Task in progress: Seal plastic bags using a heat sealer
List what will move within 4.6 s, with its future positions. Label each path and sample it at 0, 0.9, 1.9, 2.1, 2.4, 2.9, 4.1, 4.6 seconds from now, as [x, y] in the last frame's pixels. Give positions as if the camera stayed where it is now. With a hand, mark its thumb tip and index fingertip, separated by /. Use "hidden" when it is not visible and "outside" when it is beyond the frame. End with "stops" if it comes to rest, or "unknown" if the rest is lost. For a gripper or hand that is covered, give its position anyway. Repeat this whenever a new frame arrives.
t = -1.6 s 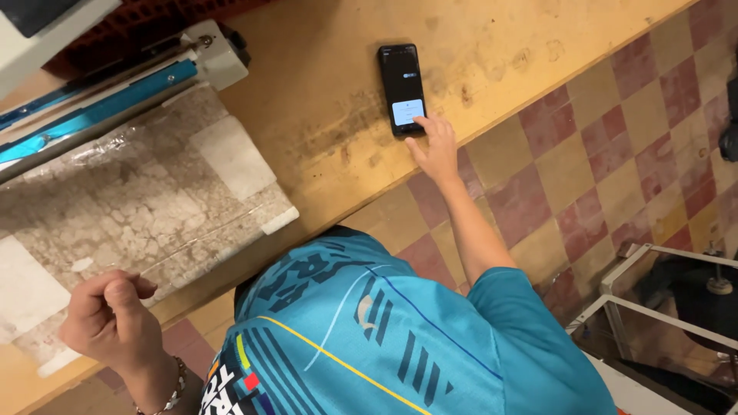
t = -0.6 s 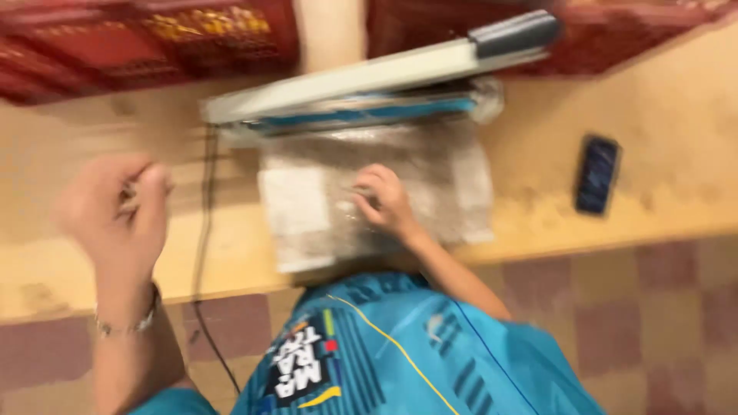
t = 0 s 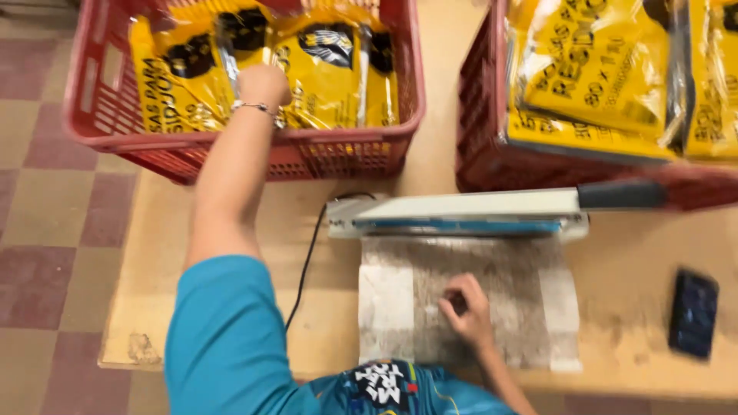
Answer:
yellow pack of trash bags: [316, 74] [302, 70] [400, 173] [396, 260] [457, 304] [453, 285] [492, 319] [439, 287]
left hand: [283, 95]/[269, 92] [272, 55]/[245, 45] unknown
right hand: [441, 299]/[447, 297] [444, 302]/[445, 297] [436, 272]/[475, 214] [506, 302]/[524, 281] [525, 308]/[547, 283] [452, 333]/[465, 279] [594, 294]/[570, 294] [531, 241]/[523, 238]

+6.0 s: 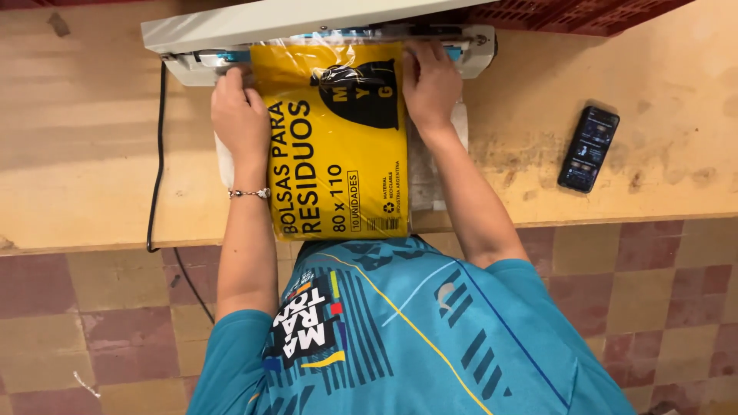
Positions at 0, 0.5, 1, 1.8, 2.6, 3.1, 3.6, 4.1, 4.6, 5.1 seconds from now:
yellow pack of trash bags: [334, 138] [337, 141] [338, 149] [339, 149] [341, 150] [336, 139] [361, 159] [414, 160] outside outside
white heat sealer with black-handled lever: [323, 29] [327, 25] [318, 44] [316, 43] [321, 42] [322, 19] [335, 34] stops
left hand: [243, 91]/[248, 77] [240, 85]/[243, 71] [262, 110]/[246, 99] [257, 127]/[258, 130] [305, 127]/[264, 129] [298, 127]/[279, 129] [331, 159]/[312, 148] [439, 129]/[429, 134] [456, 224]/[430, 220] [284, 145]/[288, 157]
right hand: [411, 50]/[404, 46] outside/[353, 8] [321, 12]/[352, 35] [325, 13]/[357, 36] [323, 14]/[353, 33] [361, 19]/[351, 5] [443, 84]/[438, 85] [456, 147]/[467, 127] outside outside

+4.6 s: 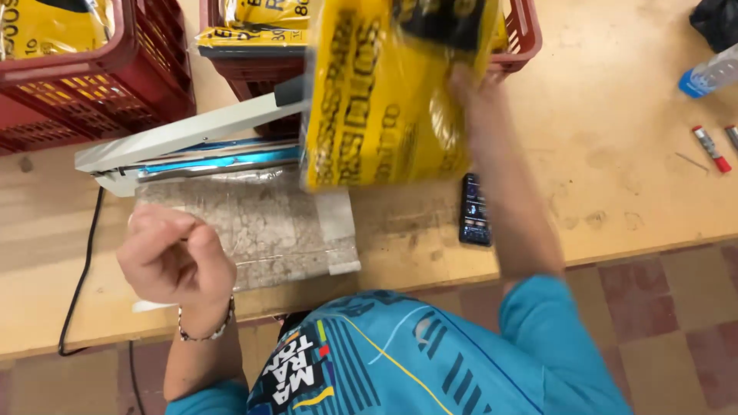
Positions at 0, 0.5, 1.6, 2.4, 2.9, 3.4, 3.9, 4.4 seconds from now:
yellow pack of trash bags: [398, 86] outside outside outside outside outside hidden hidden
yellow pack of trash bags: hidden [50, 29] [50, 29] [34, 180] [17, 175] outside [233, 226] [219, 226]
red plastic crate: [86, 69] [86, 69] outside outside outside [41, 264] stops
left hand: [199, 226]/[187, 229] [120, 203]/[127, 213] outside outside outside outside [178, 246]/[172, 251] [181, 248]/[159, 251]
right hand: [451, 73]/[461, 62] [393, 11]/[392, 4] [61, 57]/[99, 23] outside/[2, 131] outside outside [285, 215]/[298, 205] [491, 233]/[497, 223]

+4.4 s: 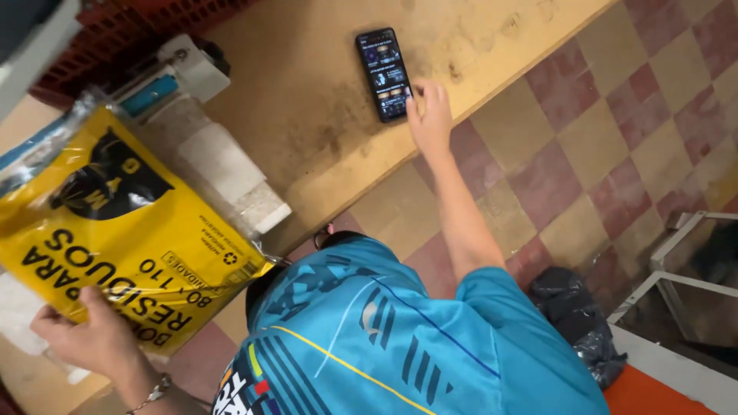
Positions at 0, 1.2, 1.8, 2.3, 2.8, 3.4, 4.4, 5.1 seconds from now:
yellow pack of trash bags: [121, 236] [129, 246] [145, 228] [152, 239] [164, 234] [170, 223] [193, 211] [193, 226]
white heat sealer with black-handled lever: [81, 110] [81, 110] [81, 110] [81, 110] [81, 110] [81, 110] [114, 113] [135, 140]
left hand: [84, 291]/[60, 309] [50, 315]/[73, 343] [66, 233]/[48, 228] [1, 255]/outside outside outside outside [22, 249]/[16, 259]
right hand: [411, 98]/[413, 84] [401, 115]/[394, 102] [194, 196]/[186, 147] [120, 156]/[126, 158] [130, 122]/[127, 111] [134, 118]/[128, 114] outside/[19, 91] [24, 131]/[78, 116]

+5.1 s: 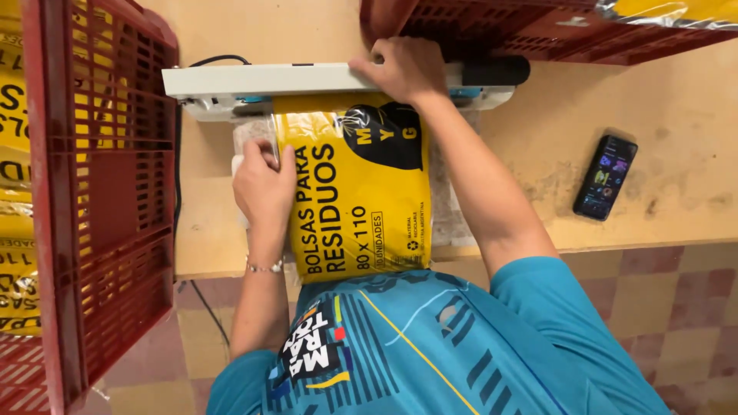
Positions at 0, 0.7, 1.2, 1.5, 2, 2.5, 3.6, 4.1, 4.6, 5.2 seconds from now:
yellow pack of trash bags: [355, 187] [350, 183] [351, 189] [354, 194] [379, 209] [434, 239] outside outside hidden hidden
white heat sealer with black-handled lever: [340, 81] [342, 85] [345, 84] [339, 69] [359, 82] [470, 112] stops
left hand: [286, 150]/[271, 151] [309, 162]/[284, 161] [321, 167]/[282, 152] [323, 163]/[284, 157] [324, 196]/[312, 198] [350, 216]/[335, 215] unknown
right hand: [350, 64]/[381, 71] [352, 65]/[379, 64] [352, 64]/[379, 67] [352, 54]/[374, 64] [401, 115]/[390, 91] [473, 184]/[492, 182] [640, 203]/[639, 203] [610, 172]/[619, 150] [612, 201]/[625, 185] [584, 220]/[612, 203]

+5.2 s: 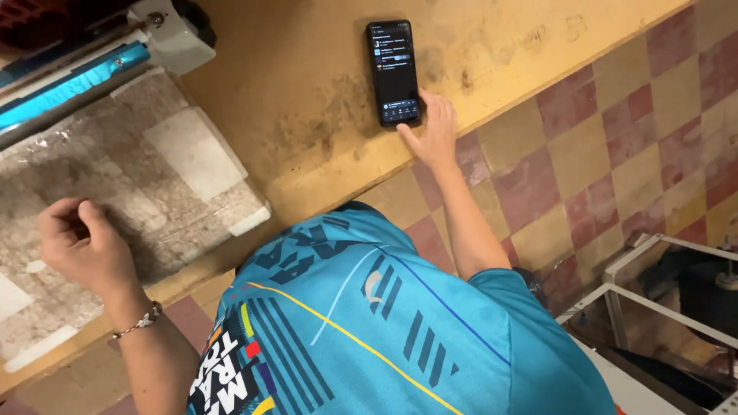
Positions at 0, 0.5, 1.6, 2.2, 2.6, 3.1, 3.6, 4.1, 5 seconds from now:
right hand: [399, 123]/[419, 91] [401, 122]/[418, 92] [421, 116]/[407, 104] [414, 111]/[402, 98] [411, 118]/[397, 109] [418, 126]/[404, 118] [409, 119]/[396, 107] [421, 110]/[411, 96] [410, 118]/[400, 108]

